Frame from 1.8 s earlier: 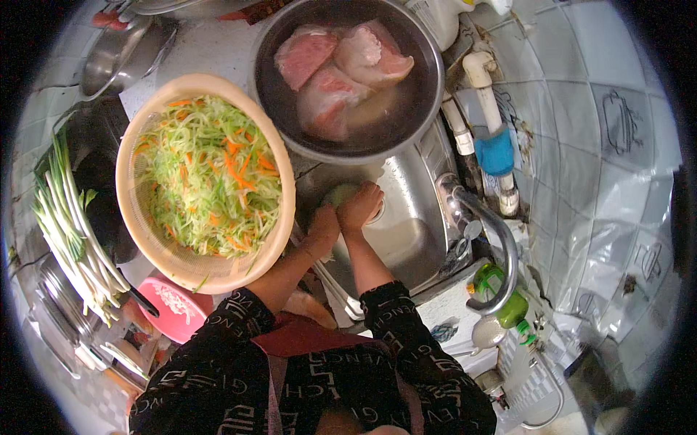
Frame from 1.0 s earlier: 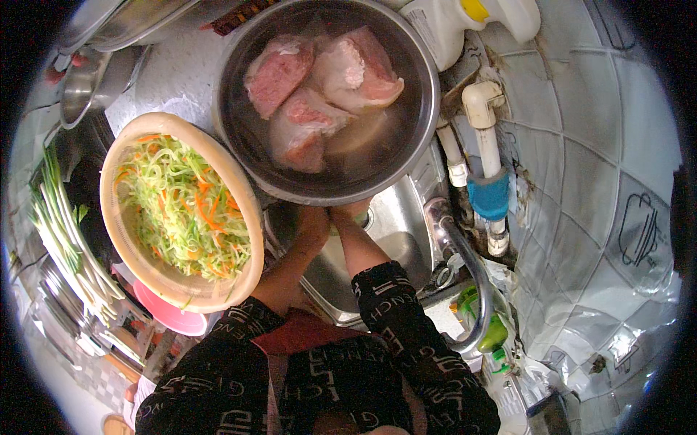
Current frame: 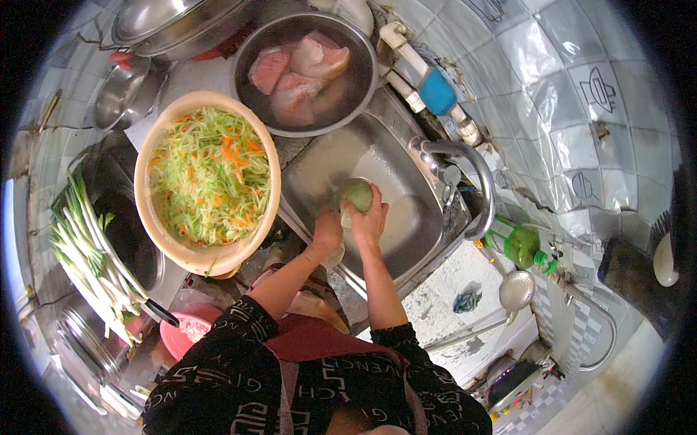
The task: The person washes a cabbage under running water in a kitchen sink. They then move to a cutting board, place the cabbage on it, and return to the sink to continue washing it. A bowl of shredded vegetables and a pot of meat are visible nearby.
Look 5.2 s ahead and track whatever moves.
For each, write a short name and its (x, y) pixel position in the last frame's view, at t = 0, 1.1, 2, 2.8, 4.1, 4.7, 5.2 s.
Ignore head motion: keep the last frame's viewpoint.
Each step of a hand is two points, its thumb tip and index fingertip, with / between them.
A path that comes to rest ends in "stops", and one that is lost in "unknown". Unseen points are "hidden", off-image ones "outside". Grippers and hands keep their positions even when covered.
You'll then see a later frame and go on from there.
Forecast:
cloth bag of shredded vegetables: (356, 197) hidden (337, 190) (342, 202) hidden (339, 197) (351, 198)
left hand: (341, 223)/(333, 219) (331, 211)/(330, 217) (328, 191)/(323, 196) (339, 217)/(330, 216) (328, 202)/(324, 200) (329, 188)/(328, 193) (345, 196)/(342, 203)
right hand: (348, 205)/(373, 188) (327, 177)/(339, 165) (349, 198)/(355, 201) (356, 183)/(358, 184) (332, 188)/(350, 172) (345, 154)/(355, 145) (359, 200)/(369, 195)

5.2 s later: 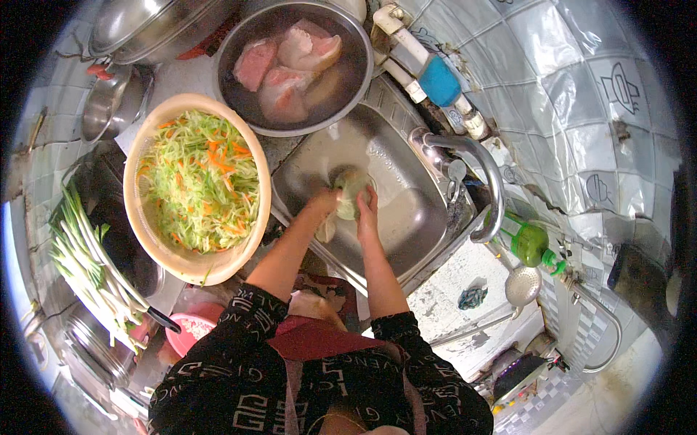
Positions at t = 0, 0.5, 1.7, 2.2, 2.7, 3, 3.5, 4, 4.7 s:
cloth bag of shredded vegetables: (348, 192) (342, 195) hidden hidden (336, 180) (345, 193) (339, 196) (332, 194) (335, 187)
left hand: (343, 190)/(340, 197) (331, 205)/(321, 207) (324, 183)/(317, 176) (326, 173)/(318, 167) (328, 183)/(328, 190) (338, 211)/(335, 218) (336, 211)/(329, 209) (325, 213)/(323, 211) (328, 191)/(324, 186)
right hand: (357, 194)/(367, 188) (338, 203)/(359, 185) (330, 171)/(341, 157) (331, 159)/(340, 146) (361, 187)/(364, 184) (354, 197)/(365, 188) (351, 173)/(356, 171) (347, 182)/(348, 183) (353, 169)/(359, 166)

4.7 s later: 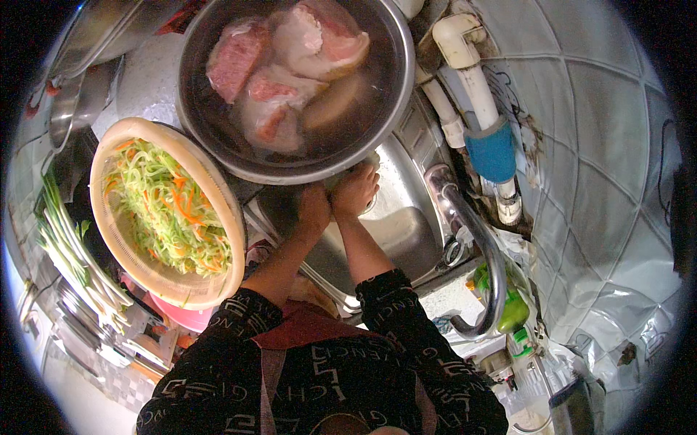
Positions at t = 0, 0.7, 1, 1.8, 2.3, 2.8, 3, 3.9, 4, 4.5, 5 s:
cloth bag of shredded vegetables: (332, 185) (336, 186) (352, 200) (328, 192) (320, 187) hidden hidden (332, 177) (344, 189) (332, 197) (330, 190)
left hand: (324, 187)/(321, 178) (336, 181)/(326, 185) (347, 211)/(343, 227) (328, 208)/(325, 200) (321, 202)/(320, 205) (319, 188)/(320, 191) (319, 184)/(319, 181) (328, 188)/(317, 189) (334, 196)/(320, 193) (335, 213)/(325, 210) (327, 204)/(323, 202)
right hand: (356, 171)/(364, 167) (369, 171)/(383, 165) (360, 220)/(350, 208) (336, 178)/(357, 176) (333, 175)/(344, 169) (324, 165)/(346, 153) (319, 162)/(343, 147) (343, 191)/(337, 185) (352, 199)/(345, 201) (354, 190)/(356, 190) (351, 185)/(355, 184)

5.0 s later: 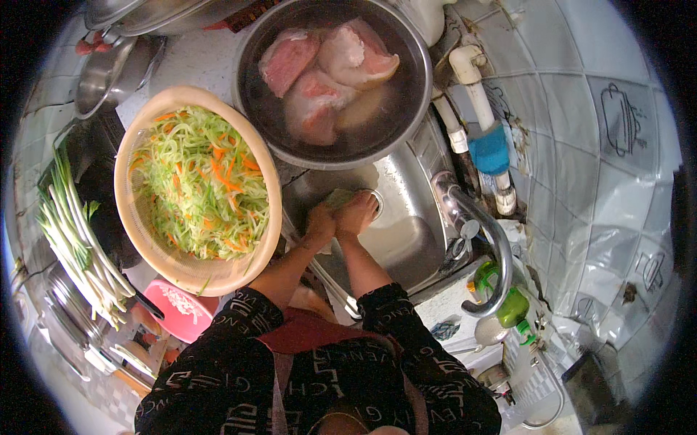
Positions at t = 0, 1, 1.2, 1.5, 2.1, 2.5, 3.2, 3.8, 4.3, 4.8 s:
cloth bag of shredded vegetables: (339, 199) (332, 201) (329, 194) (343, 201) (360, 215) (334, 203) (331, 196) (330, 193) (328, 191) (362, 207)
left hand: (336, 212)/(331, 210) (331, 204)/(328, 209) (333, 202)/(327, 201) (334, 194)/(327, 196) (340, 228)/(335, 224) (331, 218)/(324, 211) (329, 210)/(323, 205) (323, 201)/(326, 211) (322, 194)/(316, 187) (350, 219)/(345, 227)
right hand: (359, 194)/(362, 194) (349, 183)/(365, 175) (356, 173)/(366, 168) (378, 195)/(390, 194) (348, 224)/(379, 214) (343, 195)/(360, 194) (341, 191)/(354, 181) (333, 187)/(348, 173) (348, 180)/(353, 175) (363, 222)/(380, 212)

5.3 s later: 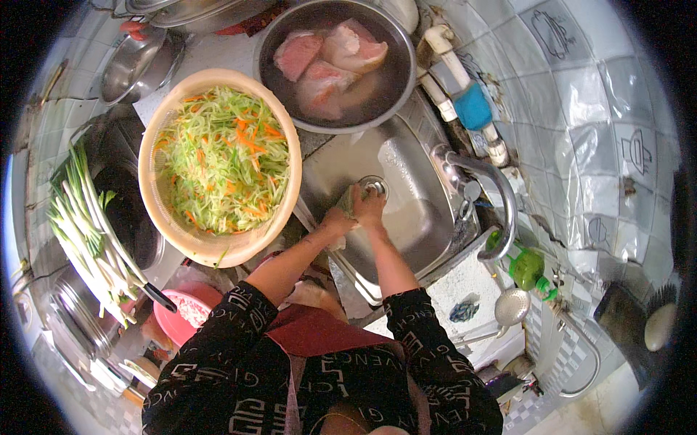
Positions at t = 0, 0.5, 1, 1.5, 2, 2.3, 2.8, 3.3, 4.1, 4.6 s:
cloth bag of shredded vegetables: (347, 202) (340, 192) (336, 192) (334, 193) (355, 196) (361, 195) (351, 199) (336, 193) (334, 192) (347, 205)
left hand: (356, 220)/(347, 222) (338, 212)/(335, 209) (339, 204)/(338, 202) (337, 205)/(335, 203) (344, 204)/(338, 200) (352, 210)/(354, 221) (355, 223)/(344, 219) (335, 204)/(330, 201) (333, 203)/(330, 201) (343, 197)/(334, 202)
right hand: (354, 189)/(370, 187) (352, 184)/(364, 175) (349, 178)/(361, 166) (346, 174)/(357, 162) (387, 179)/(389, 178) (376, 208)/(367, 199) (347, 199)/(370, 194) (354, 183)/(360, 179) (346, 180)/(359, 170) (369, 188)/(372, 186)

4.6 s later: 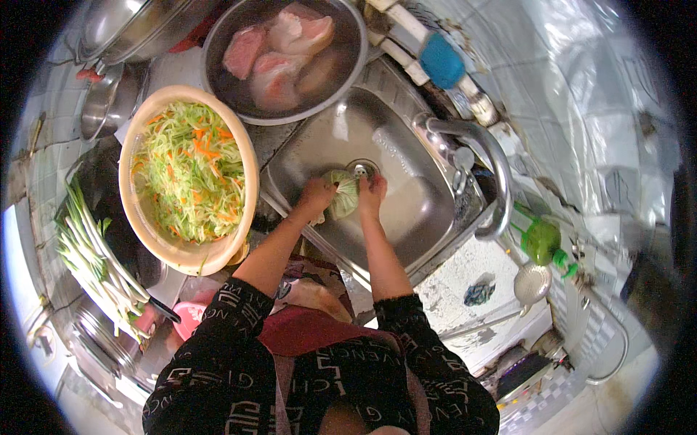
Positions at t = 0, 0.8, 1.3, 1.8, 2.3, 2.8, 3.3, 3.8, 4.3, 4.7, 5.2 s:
cloth bag of shredded vegetables: (341, 194) (338, 185) (329, 183) (328, 187) (332, 182) (347, 178) (354, 210) (365, 281) (406, 358) (418, 386) (432, 394)
left hand: (336, 187)/(328, 193) (349, 212)/(341, 213) (336, 203)/(333, 205) (334, 204)/(331, 204) (337, 198)/(330, 193) (357, 191)/(353, 162) (359, 192)/(351, 164) (373, 267)/(371, 252) (418, 356)/(417, 347) (436, 396)/(439, 384) (433, 414)/(434, 403)
right hand: (361, 173)/(365, 170) (330, 190)/(354, 168) (340, 165)/(345, 166) (339, 165)/(348, 157) (342, 161)/(348, 159) (398, 261)/(402, 259) (397, 311)/(404, 309) (447, 360)/(446, 345) (401, 367)/(399, 364) (413, 371)/(414, 367) (459, 370)/(453, 366)

